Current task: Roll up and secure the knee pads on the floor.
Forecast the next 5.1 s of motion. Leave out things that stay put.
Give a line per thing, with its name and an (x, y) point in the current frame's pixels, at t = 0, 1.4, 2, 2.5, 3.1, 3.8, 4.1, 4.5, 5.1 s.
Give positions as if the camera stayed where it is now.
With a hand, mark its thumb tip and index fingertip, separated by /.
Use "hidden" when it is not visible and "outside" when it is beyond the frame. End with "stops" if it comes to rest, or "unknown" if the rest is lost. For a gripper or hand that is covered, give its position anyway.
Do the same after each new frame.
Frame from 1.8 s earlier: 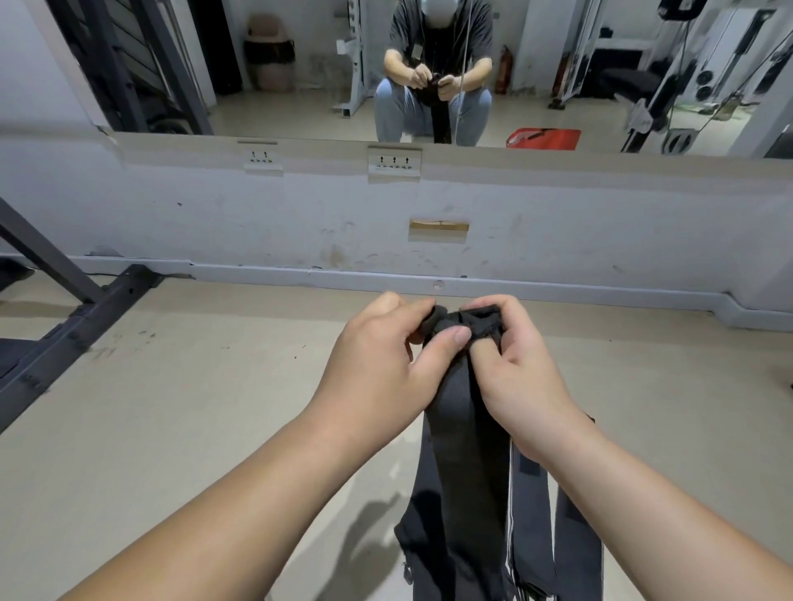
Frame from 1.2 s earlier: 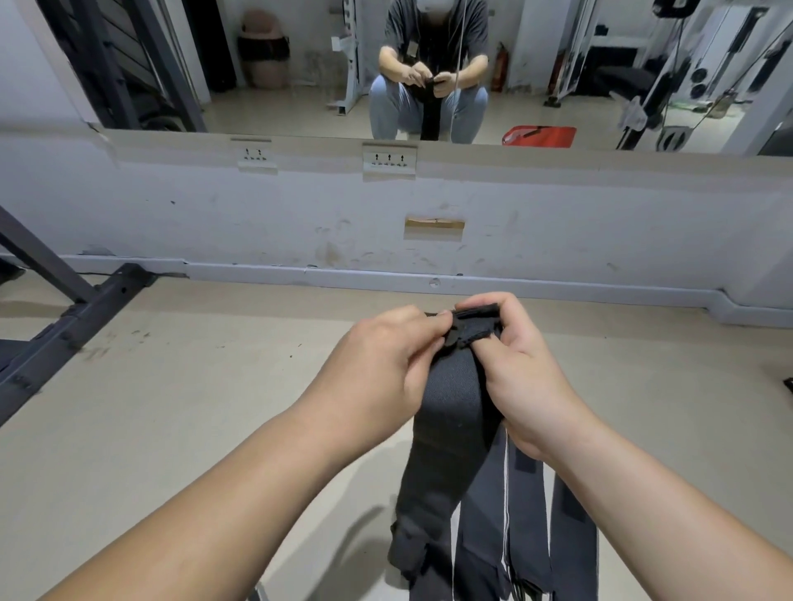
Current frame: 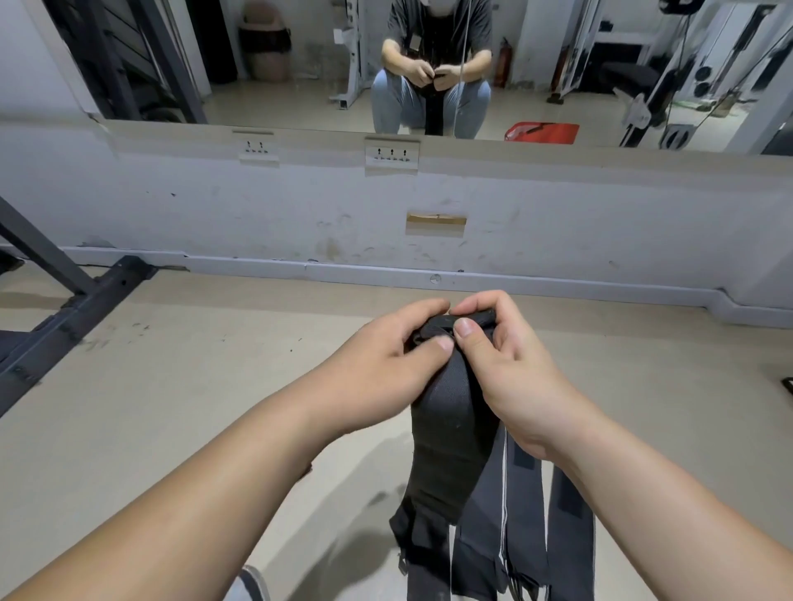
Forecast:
black knee wrap with white and yellow logo: (452, 415) (463, 413) (430, 401) (464, 401) (425, 409) (449, 414) (436, 403) (459, 408) (451, 395)
left hand: (447, 333)/(462, 308) (454, 326)/(449, 289) (437, 300)/(447, 303) (465, 319)/(454, 309) (446, 319)/(448, 298) (436, 283)/(455, 307) (448, 292)/(453, 290) (450, 340)/(460, 311) (445, 301)/(451, 305)
right hand: (458, 321)/(453, 316) (478, 307)/(470, 303) (454, 313)/(455, 298) (474, 314)/(466, 304) (456, 307)/(433, 316) (457, 334)/(453, 311) (469, 288)/(447, 295) (467, 307)/(437, 314) (452, 358)/(453, 312)

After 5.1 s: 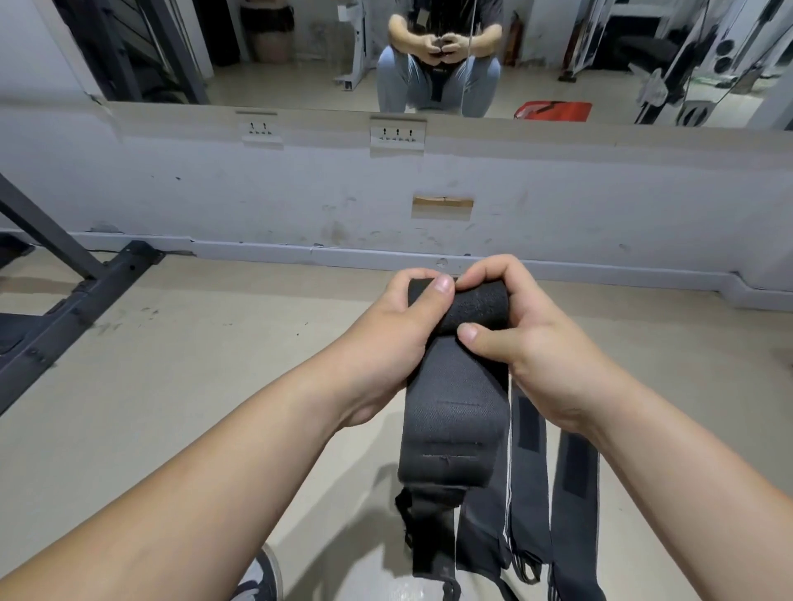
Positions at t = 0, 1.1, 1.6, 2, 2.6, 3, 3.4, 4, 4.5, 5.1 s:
black knee wrap with white and yellow logo: (456, 372) (460, 368) (464, 332) (464, 340) (446, 324) (439, 314) (434, 304) (432, 296) (414, 291) (439, 315)
left hand: (450, 277)/(456, 283) (444, 266)/(451, 286) (459, 323)/(440, 277) (474, 372)/(471, 322) (467, 356)/(447, 305) (459, 333)/(424, 264) (463, 306)/(412, 253) (460, 299)/(410, 234) (444, 276)/(393, 242) (443, 273)/(443, 286)
right hand: (457, 335)/(458, 288) (457, 325)/(445, 274) (468, 298)/(439, 315) (469, 348)/(463, 292) (459, 331)/(465, 339) (461, 308)/(471, 317) (462, 306)/(501, 335) (465, 309)/(463, 322) (401, 391)/(406, 301) (442, 299)/(419, 303)

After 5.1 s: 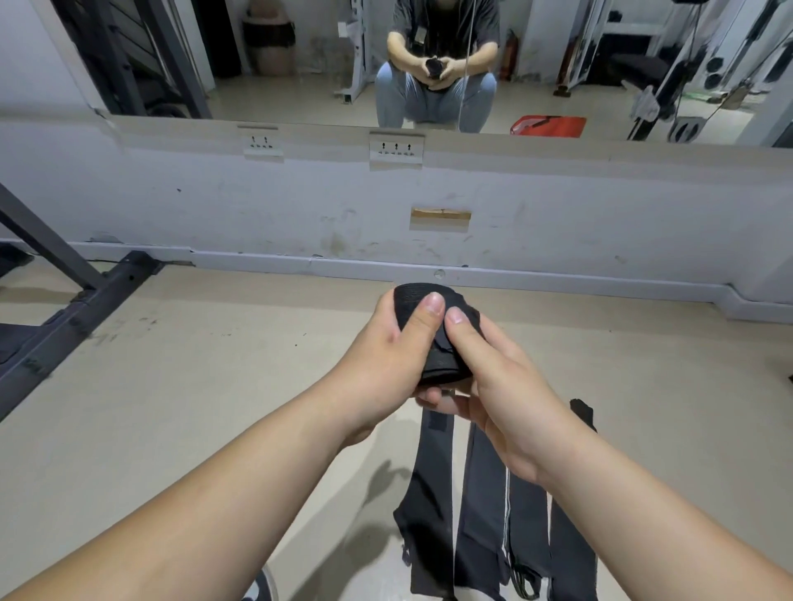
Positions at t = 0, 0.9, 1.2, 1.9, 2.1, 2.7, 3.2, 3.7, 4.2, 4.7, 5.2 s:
black knee wrap with white and yellow logo: (437, 332) (431, 335) (428, 340) (356, 407) (331, 444) (328, 472) (306, 492) (310, 479) (317, 483) stops
black knee wrap with small white logo: (431, 477) (431, 477) (431, 477) (431, 477) (431, 477) (431, 477) (431, 477) (431, 477) (421, 443) stops
left hand: (441, 290)/(441, 301) (461, 329)/(445, 315) (444, 342)/(439, 325) (370, 402)/(367, 405) (344, 456)/(332, 448) (329, 487)/(319, 461) (362, 480)/(359, 461) (322, 493)/(329, 475) (416, 511)/(400, 490) (406, 483)/(404, 492) (417, 502)/(419, 513)
right hand: (440, 315)/(418, 318) (444, 339)/(440, 314) (457, 329)/(429, 333) (387, 402)/(380, 428) (363, 443)/(359, 458) (361, 469)/(354, 477) (434, 479)/(423, 476) (420, 480)/(415, 488) (444, 513)/(447, 517) (440, 495)/(431, 501) (445, 482)/(419, 498)

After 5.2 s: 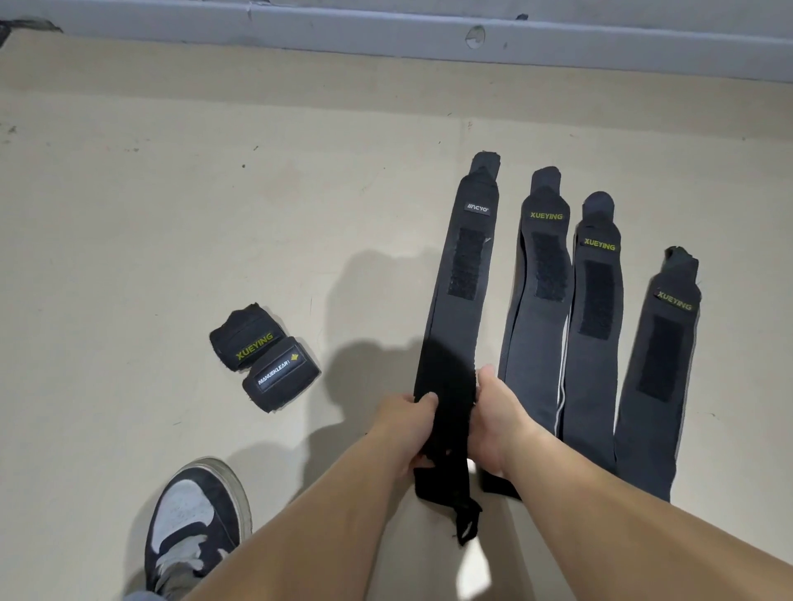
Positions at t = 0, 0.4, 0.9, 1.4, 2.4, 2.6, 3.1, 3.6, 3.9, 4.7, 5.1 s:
black knee wrap with small white logo: (455, 332) (455, 334) (485, 350) hidden hidden hidden hidden hidden hidden hidden hidden
left hand: (435, 399)/(439, 413) (437, 402)/(413, 420) (466, 348)/(468, 343) unknown
right hand: (477, 371)/(437, 390) (452, 398)/(445, 406) (505, 328)/(480, 326) unknown

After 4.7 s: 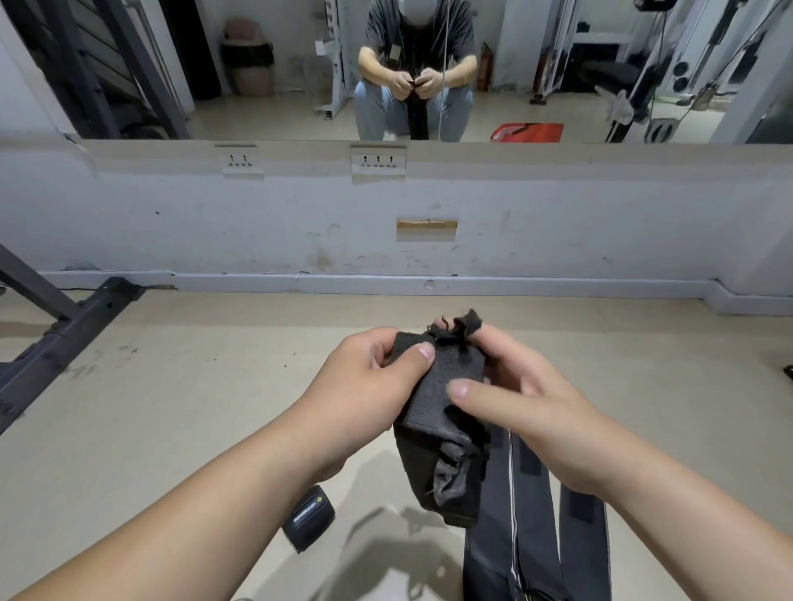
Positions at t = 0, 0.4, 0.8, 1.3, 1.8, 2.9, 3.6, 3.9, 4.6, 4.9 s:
black knee wrap with small white logo: (440, 415) (433, 427) (463, 428) (454, 441) (459, 444) (462, 442) (471, 449) (473, 449) (459, 458) (473, 452)
left hand: (423, 344)/(426, 370) (437, 347)/(453, 370) (450, 316)/(453, 338) (422, 348)/(439, 330) (431, 359)/(442, 366) (438, 351)/(434, 348) (462, 363)/(460, 373) (452, 363)/(458, 347) (460, 362)/(459, 364) (477, 371)/(492, 364)
right hand: (454, 388)/(428, 340) (460, 373)/(449, 346) (460, 365)/(445, 359) (446, 395)/(425, 378) (456, 392)/(435, 375) (460, 379)/(440, 372) (476, 375)/(453, 367) (465, 375)/(442, 362) (468, 334)/(441, 355) (486, 344)/(461, 347)

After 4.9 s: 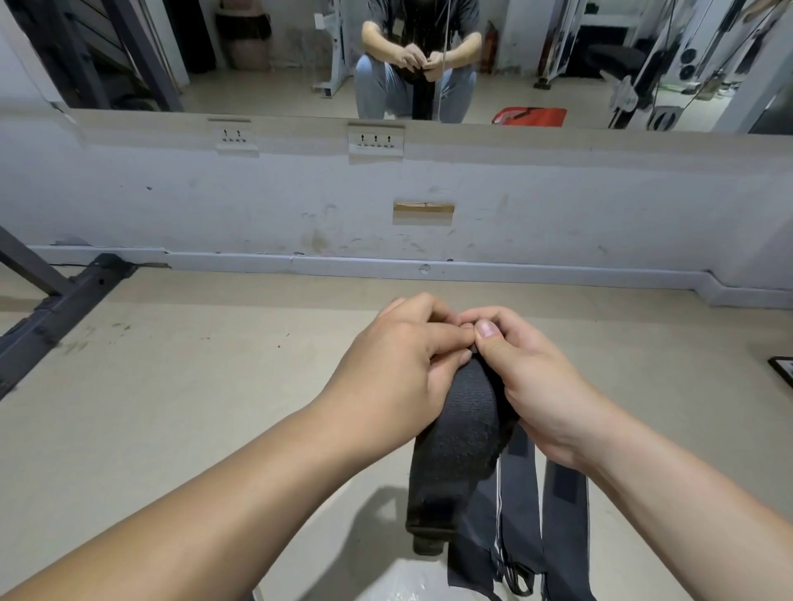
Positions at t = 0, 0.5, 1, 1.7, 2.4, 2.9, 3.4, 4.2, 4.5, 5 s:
black knee wrap with small white logo: (458, 427) (447, 409) (441, 420) (433, 418) (446, 395) (442, 410) (443, 390) (442, 397) (435, 380) (442, 405)
left hand: (465, 349)/(480, 343) (440, 321)/(440, 329) (432, 336)/(447, 315) (458, 328)/(446, 331) (448, 339)/(455, 301) (441, 314)/(441, 284) (437, 310)/(439, 311) (437, 295)/(462, 338) (439, 301)/(436, 317) (441, 349)/(449, 312)
right hand: (475, 324)/(451, 326) (463, 329)/(440, 320) (456, 345)/(439, 313) (453, 359)/(438, 345) (456, 313)/(422, 315) (457, 330)/(446, 309) (449, 310)/(437, 303) (442, 349)/(441, 318) (448, 316)/(436, 306) (452, 329)/(427, 321)

